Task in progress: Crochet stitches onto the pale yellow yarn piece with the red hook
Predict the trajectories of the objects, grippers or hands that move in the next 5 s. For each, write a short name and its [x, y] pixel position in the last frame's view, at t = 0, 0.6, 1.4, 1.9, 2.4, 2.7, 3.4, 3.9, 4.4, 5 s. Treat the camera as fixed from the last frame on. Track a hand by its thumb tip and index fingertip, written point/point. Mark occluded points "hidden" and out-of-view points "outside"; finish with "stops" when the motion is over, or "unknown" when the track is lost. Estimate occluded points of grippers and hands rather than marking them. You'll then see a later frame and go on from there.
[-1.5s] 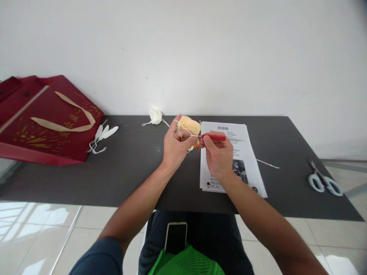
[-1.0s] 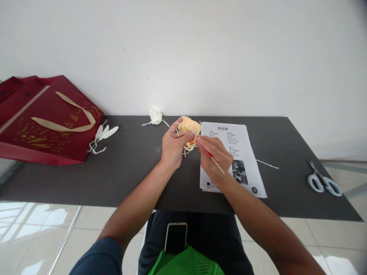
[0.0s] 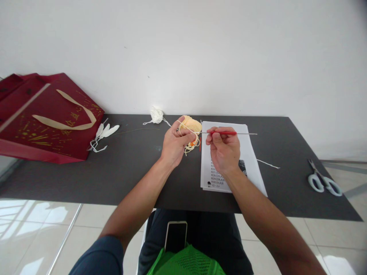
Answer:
red crochet hook: [224, 133] [224, 133] [216, 133] [216, 135] [222, 135] [223, 137] [223, 137] [224, 139] [223, 140] [218, 149]
right hand: [213, 133]/[218, 132] [214, 134]/[218, 134] [208, 132]/[208, 132] [207, 134]/[209, 131] [211, 135]/[215, 134] [212, 135]/[217, 134] [211, 136]/[215, 135] [210, 138]/[215, 136] [209, 138]/[214, 136] [204, 146]/[206, 144]

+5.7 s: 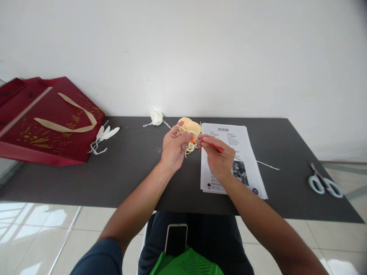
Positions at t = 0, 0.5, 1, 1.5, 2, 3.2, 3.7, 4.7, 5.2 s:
red crochet hook: [215, 147] [224, 141] [226, 134] [217, 135] [218, 140] [221, 136] [226, 137] [218, 135] [215, 136]
left hand: [195, 134]/[185, 122] [197, 142]/[185, 125] [196, 141]/[185, 119] [197, 138]/[190, 123] [198, 137]/[182, 113] [199, 139]/[188, 119] [196, 140]/[188, 120] [197, 141]/[195, 131] [197, 137]/[189, 118]
right hand: [202, 144]/[204, 140] [207, 141]/[211, 140] [213, 135]/[219, 135] [210, 133]/[210, 133] [205, 139]/[208, 136] [211, 136]/[214, 134] [213, 136]/[217, 136] [211, 135]/[212, 134] [207, 136]/[208, 133]

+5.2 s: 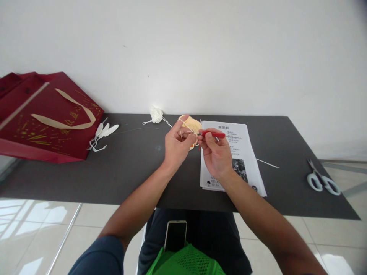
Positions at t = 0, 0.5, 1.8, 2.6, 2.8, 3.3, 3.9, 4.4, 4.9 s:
red crochet hook: [215, 134] [222, 137] [211, 153] [225, 137] [224, 142] [224, 132] [217, 133] [220, 138] [211, 151]
left hand: [197, 135]/[189, 115] [194, 135]/[188, 118] [193, 132]/[183, 120] [199, 138]/[190, 120] [197, 138]/[189, 118] [196, 139]/[192, 121] [198, 135]/[191, 120] [198, 135]/[189, 115] [197, 132]/[192, 121]
right hand: [207, 133]/[208, 130] [210, 136]/[215, 134] [198, 147]/[197, 142] [210, 136]/[215, 135] [209, 139]/[212, 140] [215, 133]/[218, 133] [210, 131]/[210, 130] [206, 136]/[209, 134] [199, 145]/[199, 139]

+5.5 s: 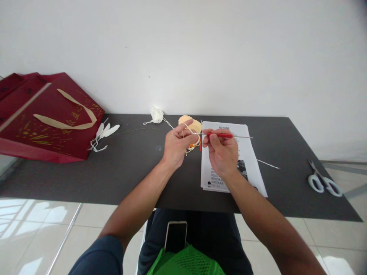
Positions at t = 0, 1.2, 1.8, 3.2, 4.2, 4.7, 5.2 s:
red crochet hook: [221, 135] [226, 134] [223, 135] [217, 135] [225, 135] [224, 141] [216, 155]
pale yellow yarn crochet piece: [197, 136] [193, 142] [192, 143] [196, 137] [195, 137] stops
left hand: [200, 135]/[194, 121] [195, 144]/[199, 129] [191, 144]/[198, 134] [199, 138]/[197, 129] [195, 137]/[192, 122] [194, 136]/[191, 124] [192, 133]/[187, 124]
right hand: [211, 134]/[214, 133] [216, 135]/[219, 135] [216, 136]/[218, 136] [210, 133]/[211, 133] [215, 134]/[218, 135] [212, 138]/[215, 137] [201, 148]/[201, 145]

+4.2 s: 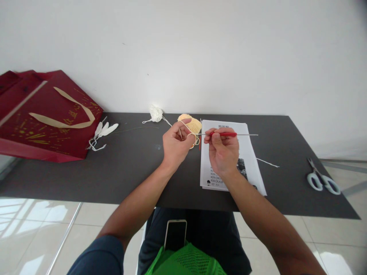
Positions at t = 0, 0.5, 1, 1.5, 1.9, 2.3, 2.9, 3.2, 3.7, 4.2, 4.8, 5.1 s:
red crochet hook: [224, 134] [224, 139] [215, 153] [211, 155] [220, 136] [222, 142] [228, 133] [224, 132] [218, 131] [217, 132] [214, 147] [213, 146]
left hand: [194, 136]/[192, 121] [194, 134]/[190, 122] [191, 131]/[186, 122] [194, 131]/[190, 121] [198, 133]/[195, 122] [196, 136]/[192, 122] [195, 139]/[195, 125] [197, 139]/[196, 130] [198, 136]/[195, 129] [197, 134]/[195, 122] [196, 130]/[191, 120] [194, 129]/[191, 120]
right hand: [214, 132]/[218, 133] [211, 136]/[215, 136] [200, 147]/[200, 144] [198, 147]/[197, 142] [209, 135]/[211, 132] [208, 139]/[211, 139] [215, 134]/[219, 133] [215, 131]/[218, 131] [211, 130]/[211, 130] [210, 129]/[210, 130] [200, 142]/[202, 136] [199, 143]/[200, 137]

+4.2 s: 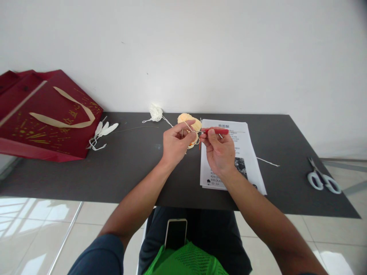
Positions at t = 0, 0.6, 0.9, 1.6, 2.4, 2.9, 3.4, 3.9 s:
red crochet hook: [217, 131] [214, 146] [213, 146] [222, 132] [223, 132] [220, 131] [215, 132] [213, 132]
left hand: [197, 134]/[195, 121] [196, 130]/[191, 119] [194, 128]/[191, 119] [195, 133]/[192, 120] [192, 138]/[195, 130] [189, 139]/[194, 134] [198, 134]/[198, 126] [198, 134]/[193, 117]
right hand: [210, 129]/[210, 129] [200, 141]/[202, 135] [199, 142]/[200, 136] [212, 131]/[215, 131] [213, 132]/[217, 132] [213, 132]/[215, 132] [209, 129]/[209, 129] [207, 131]/[207, 129]

